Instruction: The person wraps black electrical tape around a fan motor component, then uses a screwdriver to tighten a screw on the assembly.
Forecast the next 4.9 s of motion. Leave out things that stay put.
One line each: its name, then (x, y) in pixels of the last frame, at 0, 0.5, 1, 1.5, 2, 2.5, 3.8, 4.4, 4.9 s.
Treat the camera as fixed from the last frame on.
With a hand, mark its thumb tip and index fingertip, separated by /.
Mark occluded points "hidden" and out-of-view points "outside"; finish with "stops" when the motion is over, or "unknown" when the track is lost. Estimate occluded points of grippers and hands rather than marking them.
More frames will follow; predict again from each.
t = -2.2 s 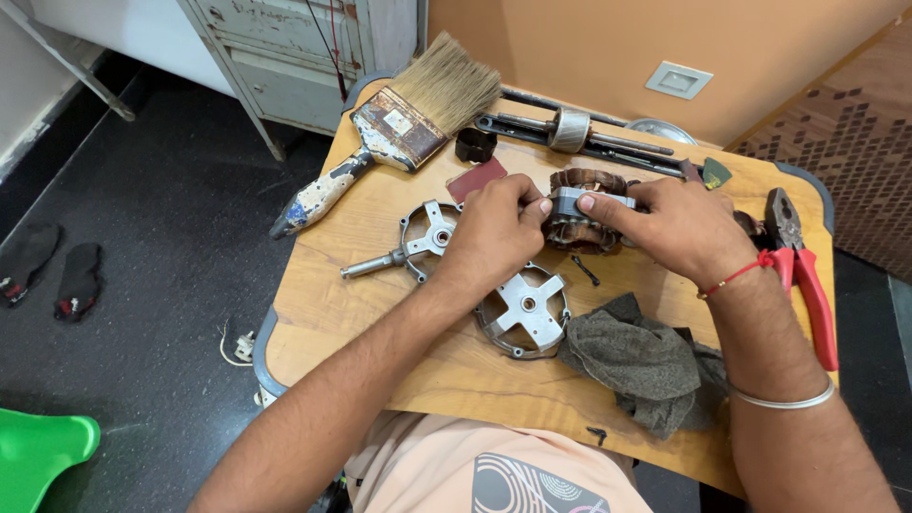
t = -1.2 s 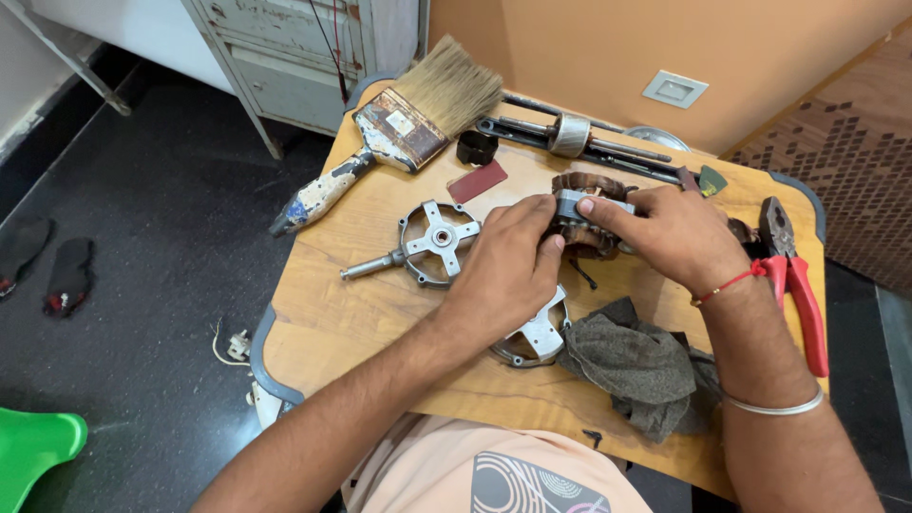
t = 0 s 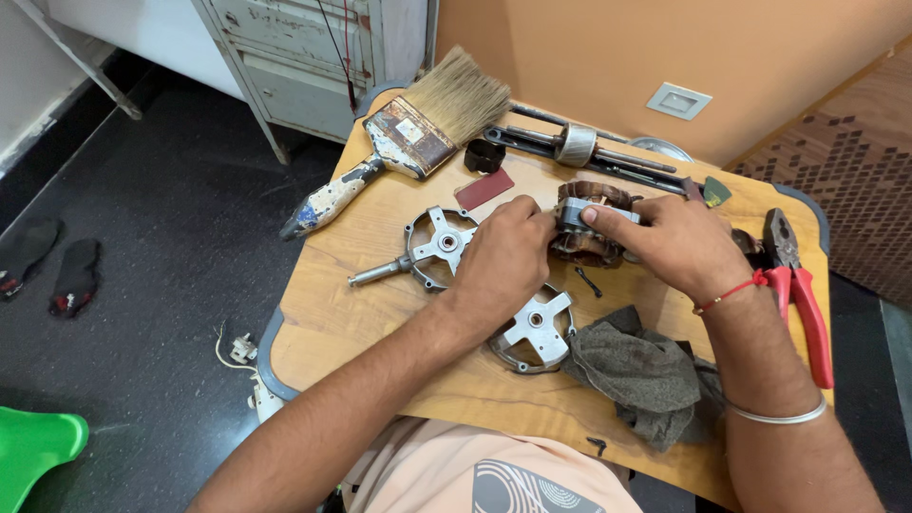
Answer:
fan motor stator with copper windings: (593, 222) (593, 224) (596, 225) (596, 227) (594, 228) (596, 231) (621, 264) (639, 253) (665, 275)
black electrical tape roll: hidden hidden hidden (639, 255) (639, 258) (641, 264) (633, 270) (688, 259) (753, 275)
left hand: (540, 235)/(548, 230) (568, 229)/(555, 225) (564, 237)/(556, 231) (577, 234)/(557, 239) (578, 214)/(546, 240) (541, 260)/(538, 240) (612, 300)/(666, 225) (646, 303)/(677, 209) (686, 343)/(713, 214)
right hand: (590, 218)/(626, 233) (586, 219)/(620, 236) (573, 219)/(633, 245) (639, 238)/(624, 243) (632, 242)/(623, 246) (630, 246)/(620, 250) (651, 276)/(653, 254) (687, 283)/(728, 254) (737, 293)/(784, 260)

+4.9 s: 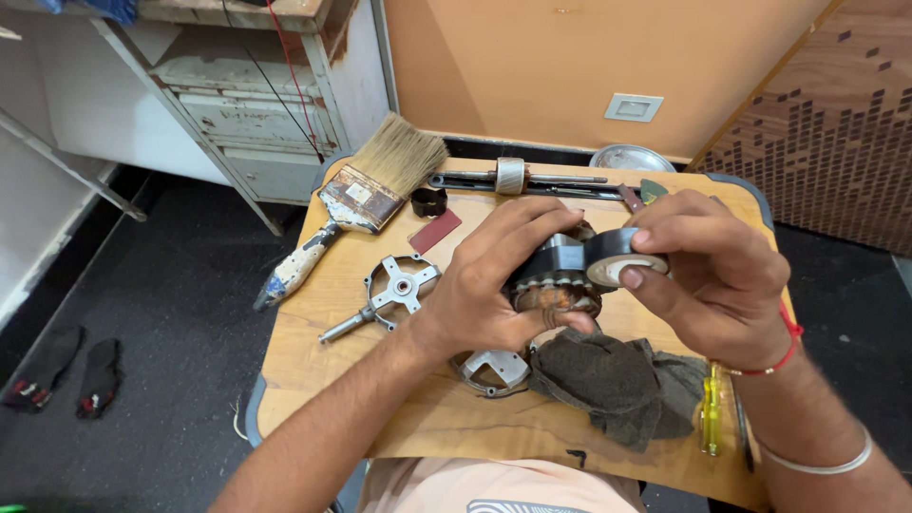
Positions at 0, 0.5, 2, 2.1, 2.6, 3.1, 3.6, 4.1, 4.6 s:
fan motor stator with copper windings: (551, 274) (534, 272) (496, 262) stops
black electrical tape roll: (626, 258) (619, 266) (592, 272) (593, 272) (595, 278) (595, 279) (593, 279) (592, 280) (582, 288)
left hand: (590, 331)/(572, 213) (563, 336)/(537, 224) (507, 316)/(485, 207) (506, 319)/(484, 208) (507, 321)/(486, 210) (509, 322)/(487, 209) (507, 323)/(486, 210) (505, 320)/(484, 209) (505, 332)/(480, 217)
right hand: (622, 277)/(641, 240) (634, 276)/(605, 261) (609, 285)/(570, 259) (610, 287)/(571, 262) (612, 296)/(574, 265) (614, 297)/(574, 267) (612, 296)/(572, 265) (608, 296)/(569, 266) (594, 313)/(551, 261)

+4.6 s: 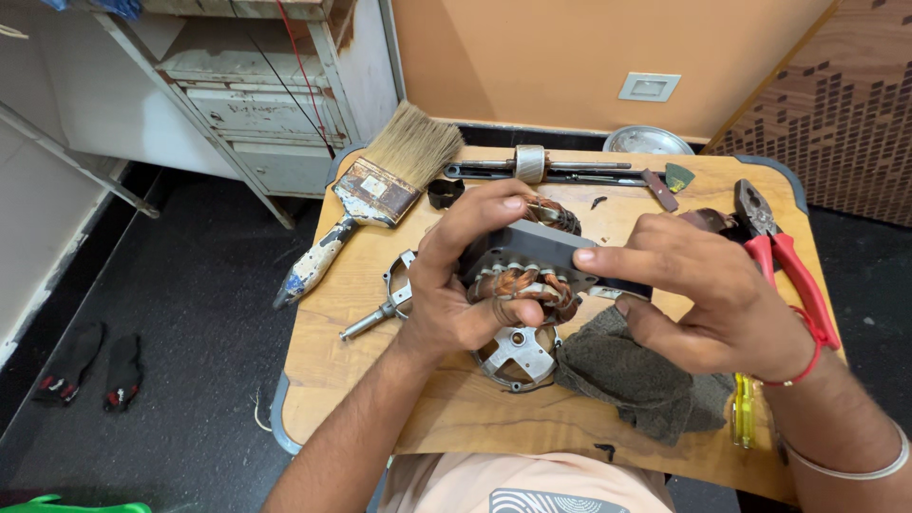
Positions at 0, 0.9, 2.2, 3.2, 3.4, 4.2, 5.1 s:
fan motor stator with copper windings: (529, 259) (545, 273) (549, 280) (560, 269) (560, 269) (562, 279) (557, 273)
black electrical tape roll: (617, 285) (626, 319) (596, 284) hidden hidden hidden hidden
left hand: (540, 333)/(512, 213) (559, 353)/(508, 243) (588, 334)/(533, 250) (580, 290)/(587, 254) (581, 286)/(594, 253) (605, 330)/(552, 267) (584, 309)/(539, 277)
right hand: (628, 311)/(585, 258) (614, 339)/(547, 250) (629, 305)/(632, 221) (602, 267)/(612, 262) (599, 269)/(614, 262) (613, 291)/(608, 269) (592, 292)/(590, 266)

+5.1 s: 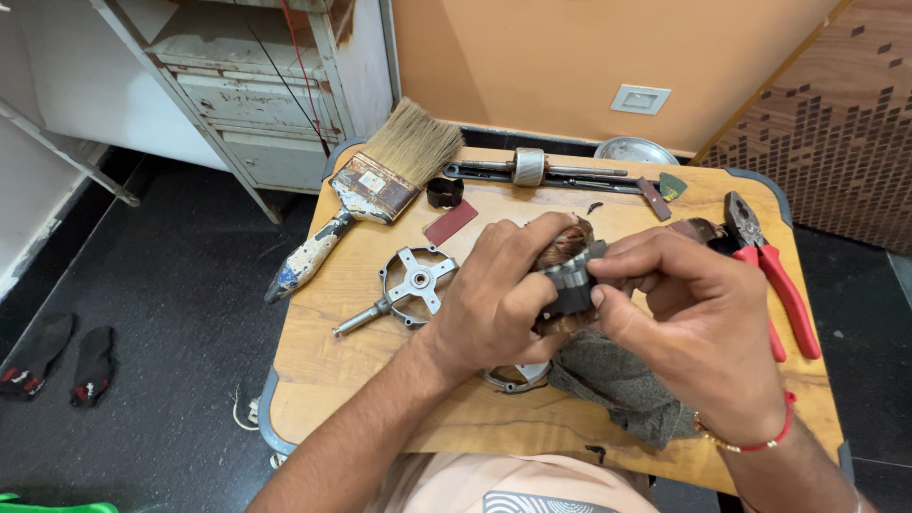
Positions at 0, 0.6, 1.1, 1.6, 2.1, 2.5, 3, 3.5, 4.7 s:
fan motor stator with copper windings: (567, 276) (563, 283) (551, 288) (565, 287) (569, 271) (603, 270) (608, 280) (601, 289) (615, 293)
black electrical tape roll: hidden hidden (599, 282) (673, 306) (686, 282) (727, 285) (694, 278) (686, 282) (698, 284)
left hand: (591, 314)/(552, 279) (583, 312)/(551, 281) (588, 339)/(514, 279) (592, 378)/(512, 261) (578, 348)/(505, 237) (622, 350)/(573, 215) (606, 321)/(631, 277) (595, 342)/(635, 274) (617, 362)/(632, 234)
right hand: (599, 297)/(599, 271) (593, 290)/(595, 278) (629, 327)/(634, 292) (597, 367)/(673, 245) (578, 360)/(616, 225) (608, 337)/(636, 230) (612, 330)/(642, 231) (615, 346)/(633, 247) (628, 346)/(649, 246)

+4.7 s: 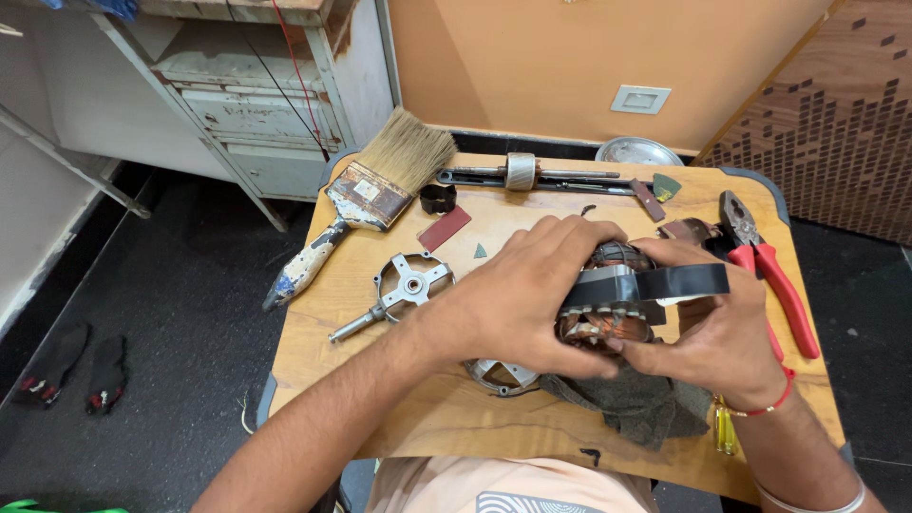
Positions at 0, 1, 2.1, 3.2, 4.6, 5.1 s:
fan motor stator with copper windings: (603, 294) (596, 268) (587, 263) (596, 264) (593, 269) (590, 270)
black electrical tape roll: (684, 284) (600, 247) (616, 258) (673, 266) (692, 270) (680, 261)
left hand: (603, 362)/(615, 235) (576, 310)/(581, 222) (565, 305)/(571, 214) (564, 306)/(571, 215) (577, 320)/(601, 223) (574, 315)/(601, 232)
right hand: (619, 346)/(637, 246) (600, 294)/(604, 229) (627, 271)/(598, 246) (670, 284)/(693, 274) (664, 283)/(668, 274) (657, 262)/(660, 255)

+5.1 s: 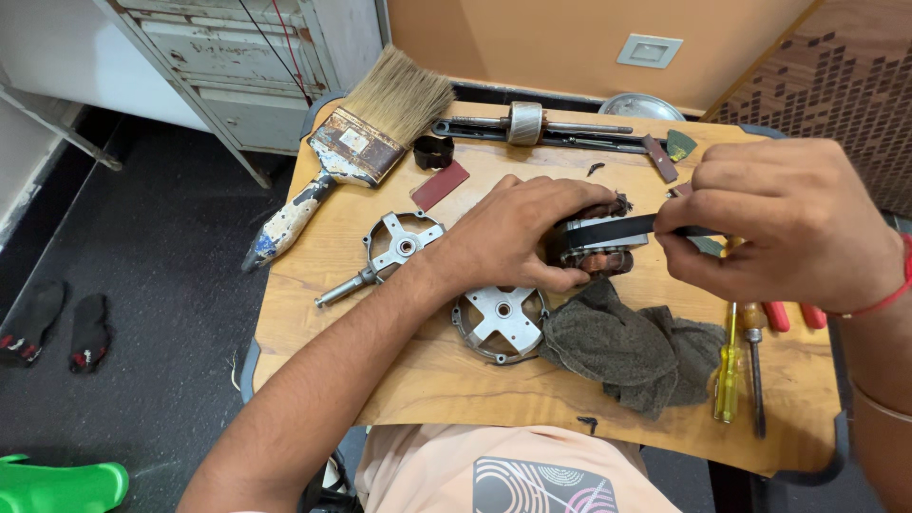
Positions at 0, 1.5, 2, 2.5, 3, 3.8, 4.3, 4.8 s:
left hand: (579, 284)/(614, 195) (573, 285)/(609, 199) (573, 286)/(608, 198) (576, 285)/(608, 199) (577, 284)/(608, 202) (577, 283)/(599, 224) (575, 284)/(601, 232) (576, 285)/(602, 233)
right hand: (674, 228)/(680, 221) (673, 251)/(674, 239) (674, 250)/(674, 241) (666, 249)/(671, 238) stops

